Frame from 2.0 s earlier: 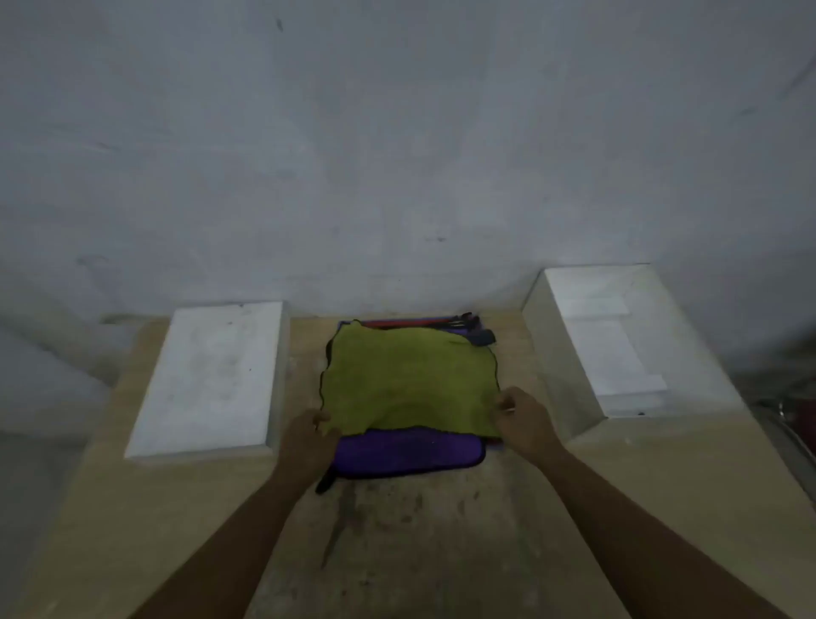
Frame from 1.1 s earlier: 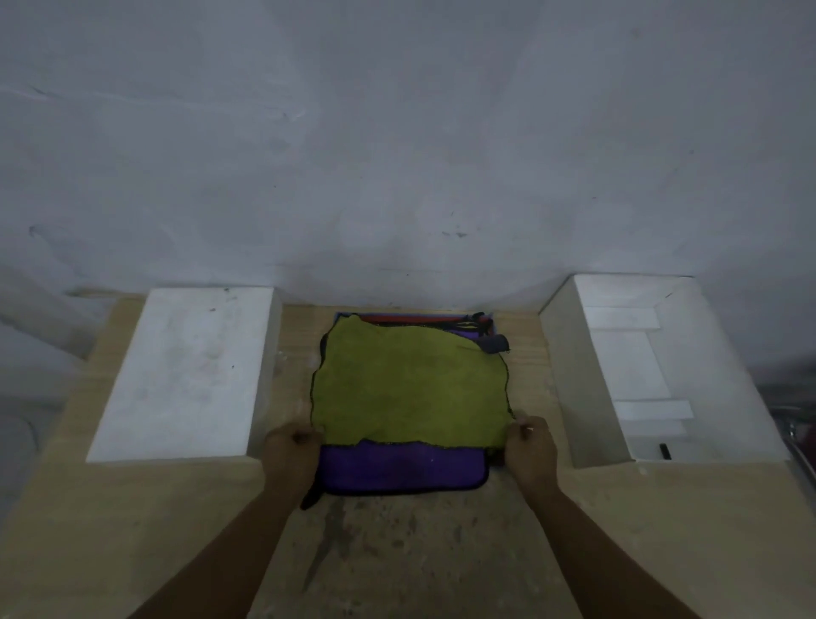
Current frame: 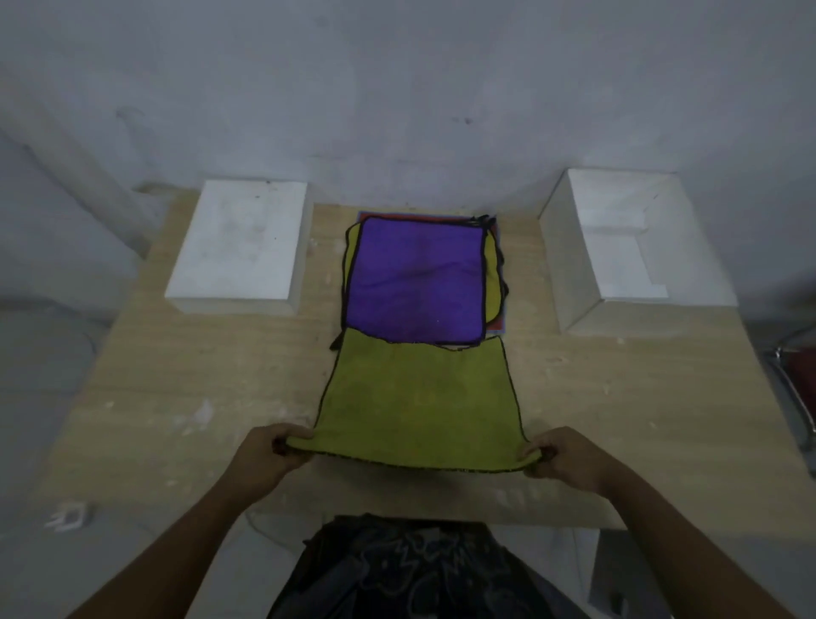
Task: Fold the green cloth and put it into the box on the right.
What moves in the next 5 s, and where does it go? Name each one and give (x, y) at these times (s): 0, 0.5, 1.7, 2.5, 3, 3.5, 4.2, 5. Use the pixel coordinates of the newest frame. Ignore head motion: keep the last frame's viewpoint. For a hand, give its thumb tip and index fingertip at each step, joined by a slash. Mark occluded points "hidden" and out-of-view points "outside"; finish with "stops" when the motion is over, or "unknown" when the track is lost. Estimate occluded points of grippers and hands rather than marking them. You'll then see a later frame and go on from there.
green cloth with dark grey back: (418, 405) (428, 381) (425, 371) (419, 383) (424, 369) (425, 364) (424, 375) (424, 387)
left hand: (307, 459)/(314, 441) (327, 368)/(331, 364) (344, 377)/(348, 382) (316, 419)/(337, 400) (339, 380)/(328, 398) (333, 354)/(337, 348) (352, 367)/(341, 379) (346, 376)/(342, 374)
right hand: (530, 476)/(520, 466) (531, 380)/(523, 385) (514, 390)/(525, 389) (517, 382)/(515, 381) (520, 362)/(518, 374) (523, 362)/(518, 369) (504, 379)/(526, 388) (509, 392)/(514, 394)

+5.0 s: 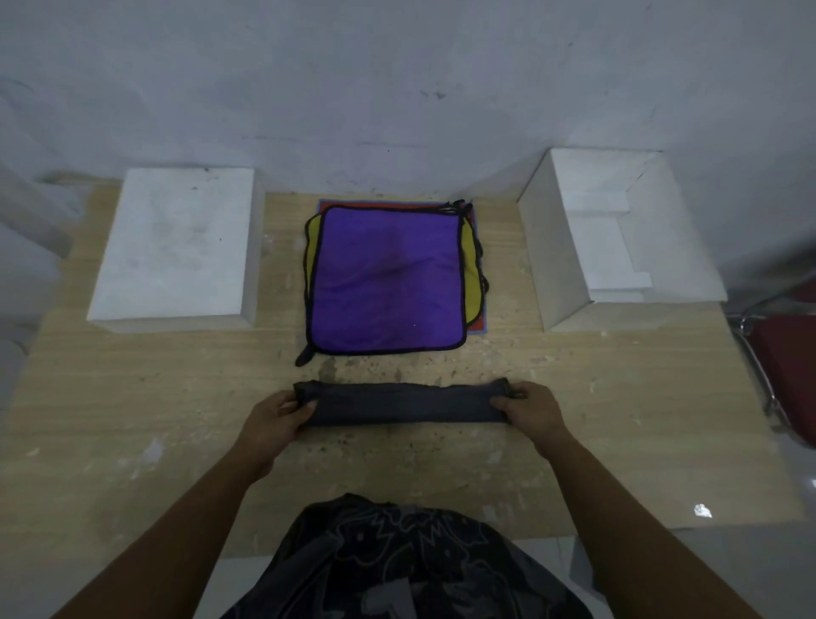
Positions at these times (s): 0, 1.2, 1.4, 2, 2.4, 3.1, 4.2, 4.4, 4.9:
green cloth with dark grey back: (403, 403) (359, 409) (352, 408) (350, 408) (335, 411) (352, 382) (601, 213) (565, 226) (542, 230)
left hand: (315, 399)/(310, 394) (308, 415)/(311, 403) (308, 415)/(311, 403) (312, 412)/(316, 407) (314, 408)/(320, 401) (365, 375)/(367, 381) (578, 216)/(559, 210) (583, 211)/(560, 200) (584, 210)/(561, 205)
right hand: (494, 401)/(499, 402) (404, 403)/(423, 396) (406, 403)/(411, 396) (381, 397)/(399, 386) (352, 399)/(363, 391) (361, 393)/(360, 368) (628, 210)/(631, 199) (590, 220)/(589, 211) (556, 222)/(555, 225)

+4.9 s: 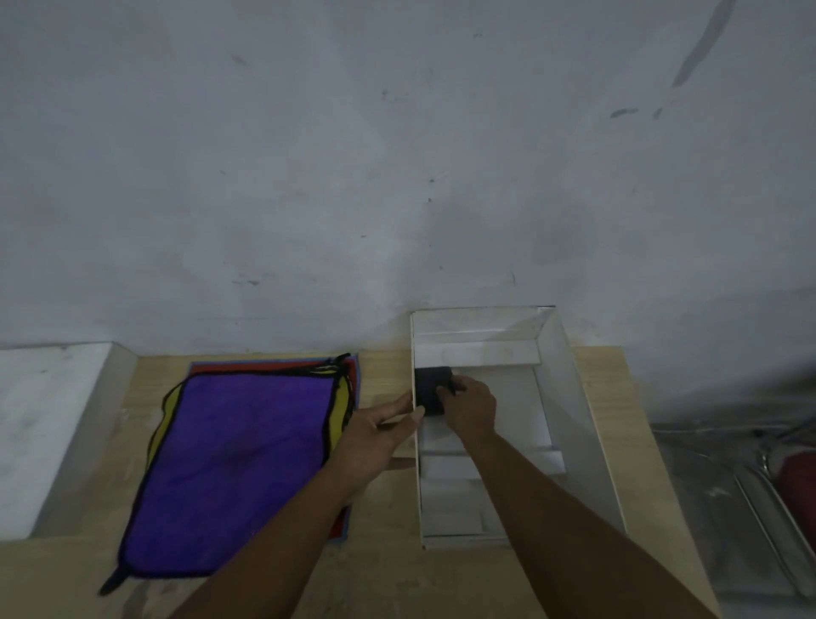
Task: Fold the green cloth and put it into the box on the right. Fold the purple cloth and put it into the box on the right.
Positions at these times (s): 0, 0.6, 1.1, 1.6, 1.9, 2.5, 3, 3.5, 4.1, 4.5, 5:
green cloth with dark grey back: (433, 389) (422, 400) (409, 413) hidden hidden hidden hidden hidden hidden hidden hidden
purple cloth with grey back: (236, 467) (236, 467) (236, 466) (239, 466) (219, 479) outside (214, 616) (235, 590) outside outside outside
left hand: (423, 408)/(414, 388) (308, 468)/(315, 469) (132, 568)/(131, 561) (121, 561)/(104, 569) (88, 575)/(87, 577) outside (74, 607)/(89, 606) (114, 584)/(115, 569) outside outside outside
right hand: (438, 388)/(446, 385) (388, 409)/(386, 413) (274, 547)/(295, 536) (275, 537)/(291, 537) (259, 561)/(244, 549) outside outside (308, 597)/(327, 582) outside outside outside

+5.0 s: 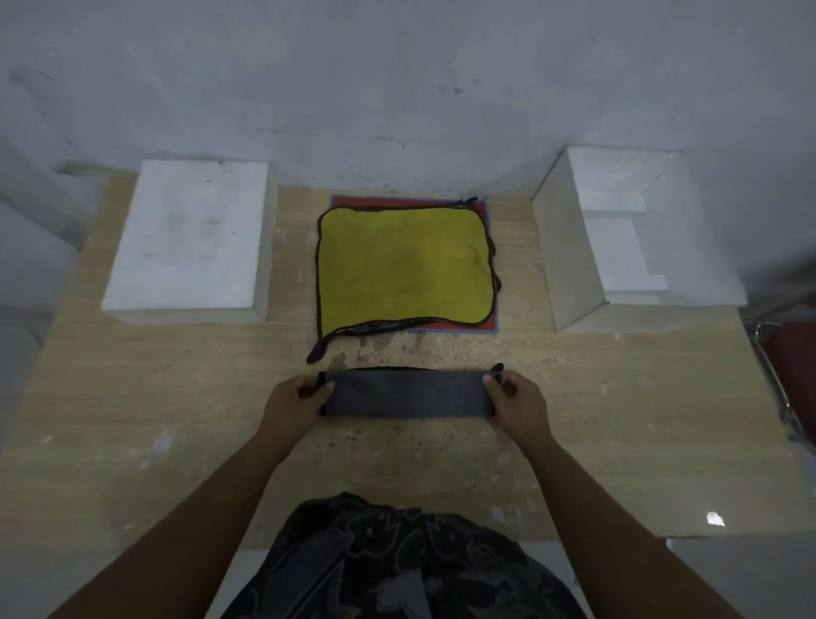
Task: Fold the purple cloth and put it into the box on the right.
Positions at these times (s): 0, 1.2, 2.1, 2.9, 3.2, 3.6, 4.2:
purple cloth with grey back: (408, 393) (405, 396) (382, 398) (369, 399) (374, 381) (439, 352) (690, 215)
left hand: (331, 381)/(330, 386) (345, 385)/(328, 383) (335, 386)/(333, 390) (349, 390)/(345, 387) (359, 362)/(351, 369) (426, 346)/(400, 332) (644, 234)/(620, 227)
right hand: (487, 378)/(494, 397) (468, 380)/(484, 379) (426, 391)/(441, 390) (383, 392)/(404, 387) (372, 381)/(383, 376) (447, 368)/(464, 356) (689, 236)/(694, 220)

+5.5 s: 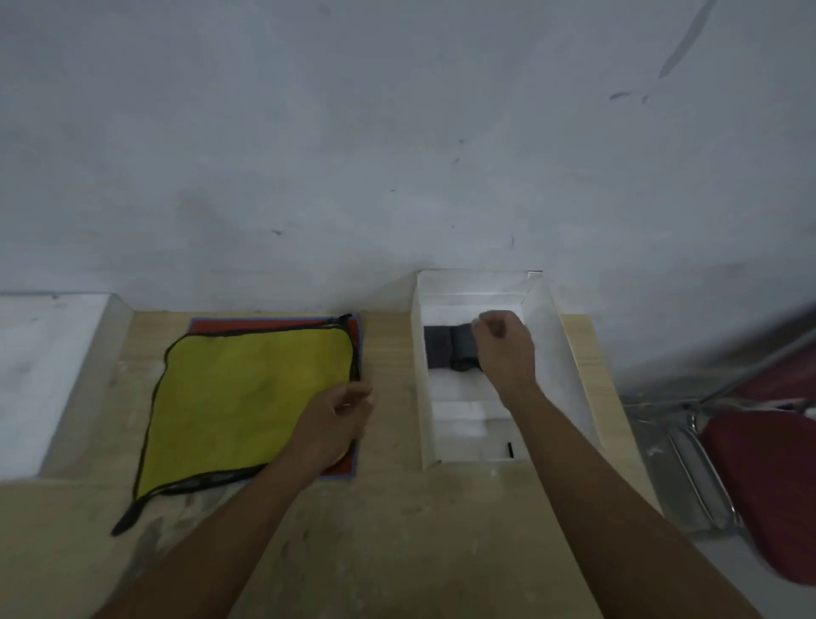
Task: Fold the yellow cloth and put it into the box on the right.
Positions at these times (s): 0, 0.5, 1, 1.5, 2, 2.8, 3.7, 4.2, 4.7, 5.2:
yellow cloth with grey back: (249, 405) (252, 403) (263, 401) (263, 402) (248, 407) (230, 590) (255, 539) (251, 539) (243, 587) (256, 563)
left hand: (371, 394)/(374, 387) (147, 483)/(148, 476) (139, 482)/(145, 475) (140, 482)/(140, 483) (107, 475)/(95, 485) outside (107, 519)/(107, 509) (101, 580)/(67, 606) outside (95, 578)/(108, 561)
right hand: (479, 321)/(478, 321) (316, 444)/(323, 441) (325, 439)/(338, 441) (322, 444)/(333, 449) (332, 448)/(316, 441) outside (339, 523)/(359, 513) (344, 591)/(354, 618) outside (360, 569)/(356, 569)

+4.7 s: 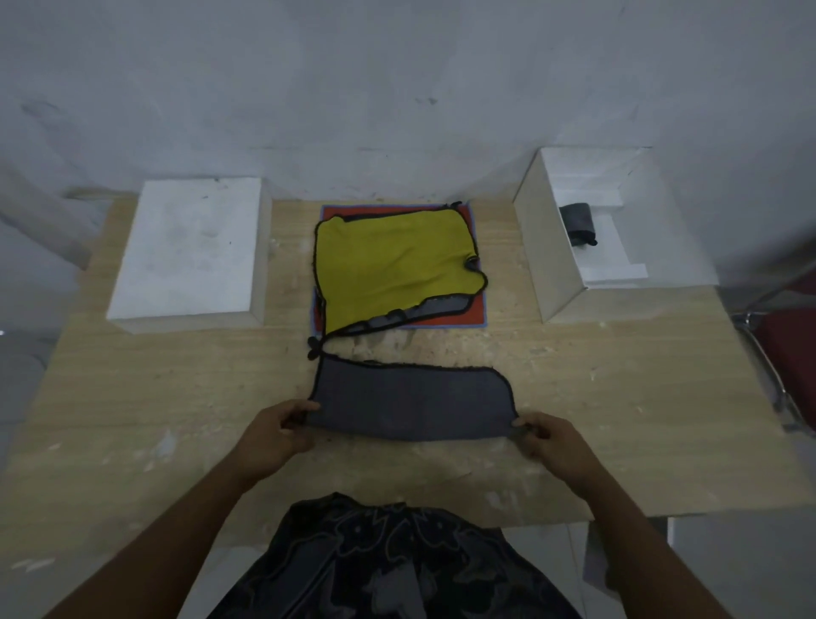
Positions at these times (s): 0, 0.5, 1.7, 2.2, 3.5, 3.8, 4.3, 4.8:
yellow cloth with grey back: (413, 400) (416, 385) (414, 382) (389, 389) (374, 391) (363, 390) (351, 392) (358, 380)
left hand: (317, 438)/(322, 409) (321, 373)/(319, 369) (331, 371)/(327, 371) (327, 388)/(316, 381) (324, 390)/(317, 382) (323, 389)/(317, 383) (324, 391)/(322, 383) (350, 381)/(350, 379)
right hand: (522, 437)/(515, 433) (513, 379)/(508, 382) (494, 378)/(500, 381) (453, 375)/(460, 383) (414, 386)/(432, 382) (392, 385)/(408, 380) (367, 382)/(391, 375) (356, 376)/(374, 377)

